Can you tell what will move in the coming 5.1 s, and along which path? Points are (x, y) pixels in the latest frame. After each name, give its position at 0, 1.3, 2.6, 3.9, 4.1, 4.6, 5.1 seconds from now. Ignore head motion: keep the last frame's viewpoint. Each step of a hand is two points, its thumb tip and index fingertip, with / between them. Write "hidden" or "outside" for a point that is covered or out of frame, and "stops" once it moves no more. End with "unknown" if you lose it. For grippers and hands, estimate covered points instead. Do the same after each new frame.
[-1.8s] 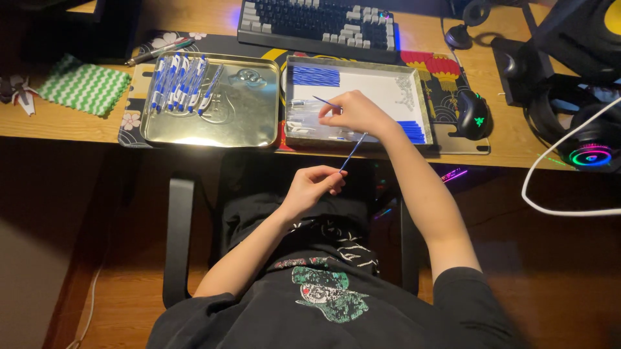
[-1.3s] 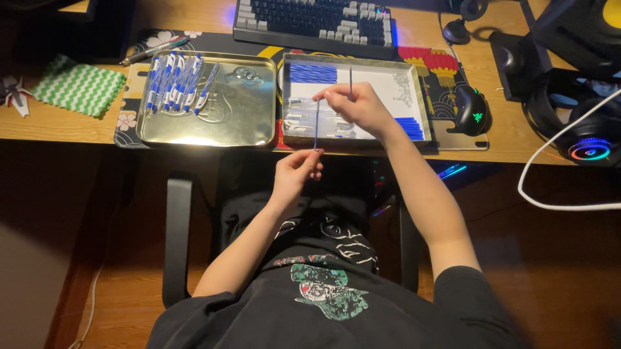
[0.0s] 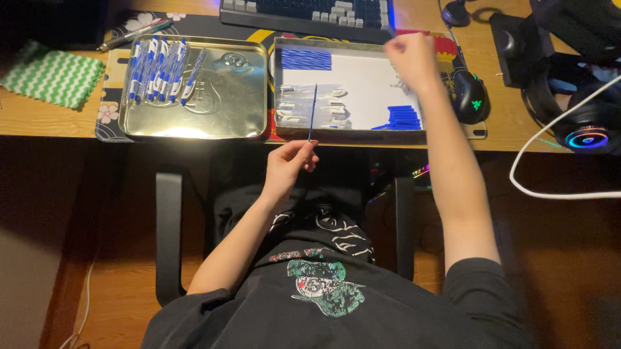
clear pen with white clip: (193, 77) (193, 77) (284, 101) (310, 157) (309, 157) (318, 160) (328, 167)
thin blue ink refill: hidden hidden (408, 134) (354, 165) (374, 158) (351, 158) (405, 150)
thin blue ink refill: (312, 113) (296, 53) hidden hidden hidden hidden hidden
blue pen plunger: hidden hidden hidden (303, 135) (306, 134) (327, 152) (373, 141)
left hand: (311, 144)/(318, 145) (310, 147)/(325, 155) (264, 126)/(256, 109) (314, 154)/(311, 142) (315, 152)/(312, 141) (326, 165)/(320, 154) (333, 171)/(337, 164)
right hand: (389, 49)/(385, 45) (305, 55)/(309, 55) (409, 124)/(381, 121) (330, 160)/(319, 154) (361, 146)/(341, 137) (321, 158)/(320, 148) (378, 135)/(373, 132)

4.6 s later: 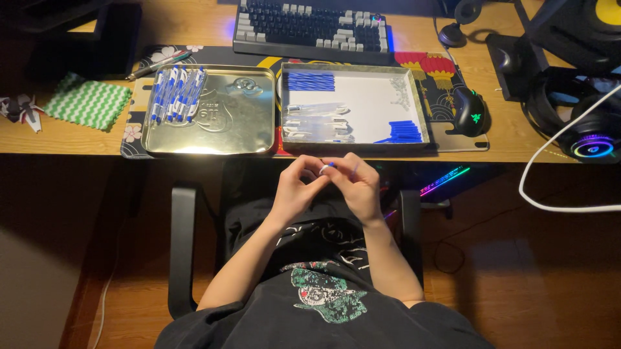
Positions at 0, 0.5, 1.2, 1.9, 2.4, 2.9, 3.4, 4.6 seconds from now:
clear pen with white clip: (323, 172) (333, 179) (336, 176) (332, 174) (359, 163) (372, 123) (314, 112) (317, 111)
thin blue ink refill: (353, 169) (405, 160) (384, 178) (367, 193) (413, 160) (418, 120) hidden hidden
thin blue ink refill: hidden hidden hidden hidden hidden (347, 162) (357, 172) (327, 141)
blue pen plunger: (331, 165) (374, 153) (403, 134) hidden hidden hidden hidden hidden
left hand: (331, 177)/(325, 167) (338, 183)/(342, 176) (338, 182)/(341, 173) (329, 170)/(325, 153) (329, 174)/(332, 168) (341, 184)/(346, 180) (345, 189)/(349, 185) (326, 167)/(331, 169)
right hand: (325, 169)/(324, 161) (378, 146)/(374, 144) (407, 140)/(404, 134) (348, 192)/(342, 184) (377, 163)/(378, 153) (377, 120)/(375, 112) (325, 117)/(322, 110) (356, 90)/(356, 90)

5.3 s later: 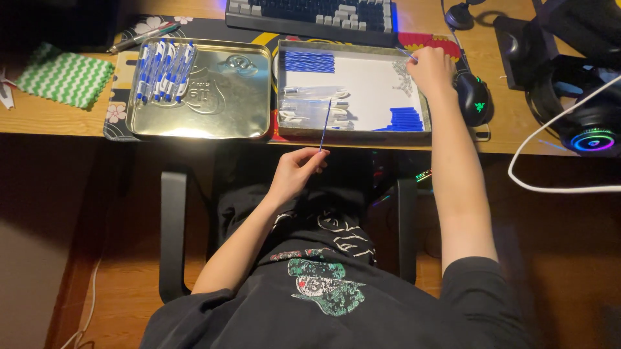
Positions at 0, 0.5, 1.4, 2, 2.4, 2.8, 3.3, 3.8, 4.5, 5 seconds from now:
clear pen with white clip: (185, 73) (185, 73) (185, 73) (185, 73) (185, 73) (185, 73) (195, 73) (200, 118) (258, 177) (280, 169)
thin blue ink refill: (409, 56) hidden hidden hidden hidden hidden hidden hidden hidden (464, 142)
thin blue ink refill: (325, 125) (321, 122) (307, 60) (297, 59) hidden hidden hidden hidden hidden hidden
left hand: (323, 155)/(328, 154) (321, 153)/(327, 152) (311, 145)/(322, 144) (302, 141)/(314, 140) (209, 100)/(200, 93) (199, 98)/(189, 94) (188, 93)/(179, 79) (168, 100)/(145, 81) (242, 120)/(250, 128) (268, 135)/(294, 147)
right hand: (414, 62)/(414, 69) (386, 65)/(385, 65) (325, 66)/(325, 68) (303, 62)/(307, 60) (351, 63)/(350, 67) (364, 90)/(360, 90) (382, 98)/(368, 102) (463, 86)/(466, 80) (463, 87)/(470, 76) (484, 135)/(450, 126)

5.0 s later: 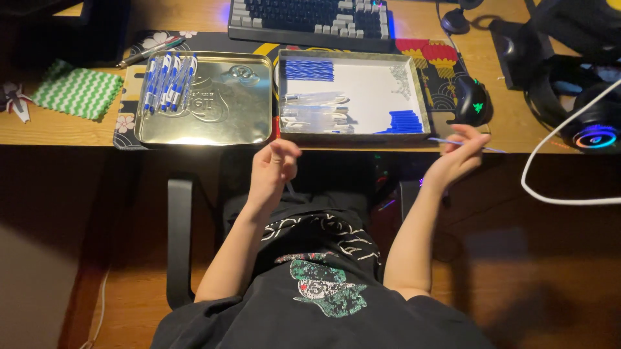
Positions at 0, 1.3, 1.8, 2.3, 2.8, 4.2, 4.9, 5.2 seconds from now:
clear pen with white clip: (285, 174) (301, 146) (314, 161) (323, 162) (328, 168) (336, 173) (332, 165) (352, 158)
thin blue ink refill: (466, 144) (329, 175) (349, 163) (351, 154) (372, 177) (434, 128) (406, 154) (394, 165)
blue pen plunger: hidden (282, 133) (297, 143) (327, 156) (339, 161) (405, 125) hidden hidden
left hand: (273, 142)/(298, 153) (293, 140)/(291, 128) (313, 157)/(311, 146) (328, 166)/(325, 155) (332, 169)/(335, 162) (335, 176)/(339, 169) (321, 160)/(322, 143) (323, 158)/(325, 148)
right hand: (485, 137)/(451, 128) (313, 164)/(304, 155) (332, 157)/(319, 154) (329, 157)/(323, 150) (334, 163)/(333, 156) (412, 131)/(412, 123) (354, 184)/(346, 165) (377, 167)/(375, 149)

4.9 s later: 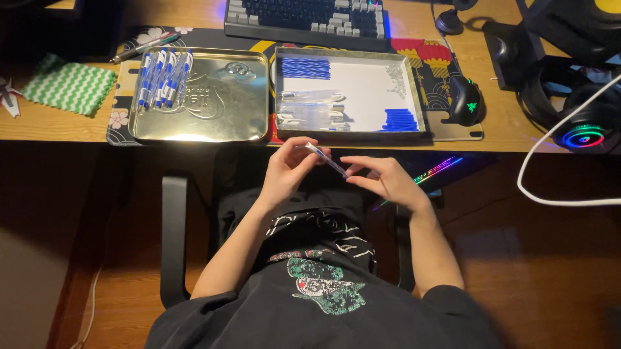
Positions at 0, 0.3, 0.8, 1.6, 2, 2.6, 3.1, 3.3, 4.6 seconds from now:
clear pen with white clip: (328, 161) (349, 154) (354, 149) (364, 90) (331, 88) (304, 91) (308, 95) stops
thin blue ink refill: (402, 151) (390, 162) (396, 149) (382, 72) (346, 73) (336, 73) (325, 73) (330, 77) hidden
thin blue ink refill: hidden hidden hidden (356, 157) (356, 155) (354, 150) (330, 136) (308, 119) (317, 125)
left hand: (317, 156)/(318, 140) (319, 155)/(321, 145) (339, 176)/(343, 172) (339, 176)/(344, 172) (339, 175)/(344, 171) (336, 172)/(341, 168) (323, 158)/(329, 154) (310, 148)/(316, 144) (316, 153)/(322, 150)
right hand: (350, 180)/(342, 161) (373, 164)/(370, 146) (353, 144)/(354, 137) (360, 81)/(360, 76) (336, 82)/(333, 78) (307, 81)/(307, 82) (314, 78)/(313, 86) (316, 89)/(299, 90) (368, 62)/(363, 59)

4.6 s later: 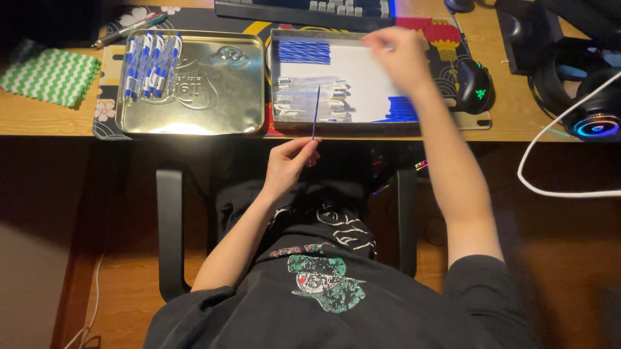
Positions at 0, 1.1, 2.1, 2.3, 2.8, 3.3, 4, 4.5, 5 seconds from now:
clear pen with white clip: (174, 64) (174, 64) (176, 60) (190, 65) (363, 143) (318, 144) (301, 146) (300, 136) (310, 151)
thin blue ink refill: hidden hidden (389, 80) (395, 97) (408, 145) (339, 138) (344, 146) (338, 160) (350, 147)
thin blue ink refill: (315, 113) (298, 44) hidden hidden hidden hidden hidden hidden hidden
left hand: (314, 144)/(321, 141) (293, 132)/(307, 136) (175, 90)/(175, 88) (174, 89)/(173, 79) (326, 162)/(327, 143) (312, 143)/(323, 143) (300, 135)/(305, 125) (295, 131)/(297, 121) (310, 145)/(307, 132)
right hand: (370, 43)/(365, 41) (312, 41)/(323, 46) (377, 82)/(376, 79) (377, 97)/(375, 95) (389, 128)/(384, 122) (322, 142)/(321, 129) (328, 138)/(314, 142) (318, 147)/(309, 139) (333, 143)/(319, 142)

